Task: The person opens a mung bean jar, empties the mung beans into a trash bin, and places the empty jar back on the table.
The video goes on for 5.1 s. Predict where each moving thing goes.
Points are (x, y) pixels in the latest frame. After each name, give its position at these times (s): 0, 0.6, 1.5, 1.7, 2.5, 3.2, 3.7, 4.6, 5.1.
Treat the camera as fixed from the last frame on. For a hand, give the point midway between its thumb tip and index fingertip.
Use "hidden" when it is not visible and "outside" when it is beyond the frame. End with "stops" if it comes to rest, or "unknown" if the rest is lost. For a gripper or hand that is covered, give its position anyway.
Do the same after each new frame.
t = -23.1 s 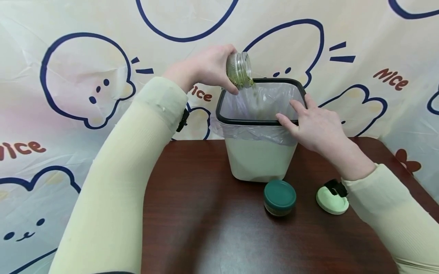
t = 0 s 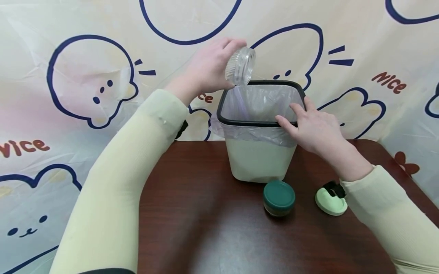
clear open jar: (239, 66) (215, 54) (181, 103) (179, 121) (187, 161) (189, 178) (188, 180) stops
left hand: (236, 64) (214, 53) (183, 98) (181, 116) (185, 158) (186, 178) (185, 181) (184, 183) (184, 177)
right hand: (280, 111) (279, 110) (279, 111) (280, 111) (280, 111) (280, 111) (279, 111) (285, 110) (293, 111)

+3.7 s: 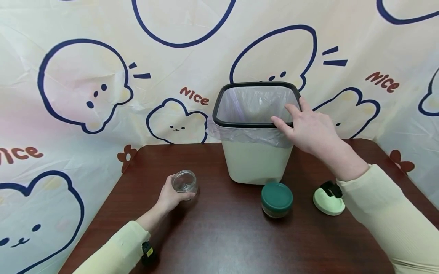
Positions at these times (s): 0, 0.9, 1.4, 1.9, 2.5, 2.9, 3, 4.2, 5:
left hand: (182, 185) (181, 187) (181, 181) (190, 169) (208, 173) (218, 178) (221, 180) (231, 189) (238, 189)
right hand: (275, 112) (281, 111) (289, 111) (303, 118) (310, 142) (302, 161) (296, 167) (270, 190) (270, 199)

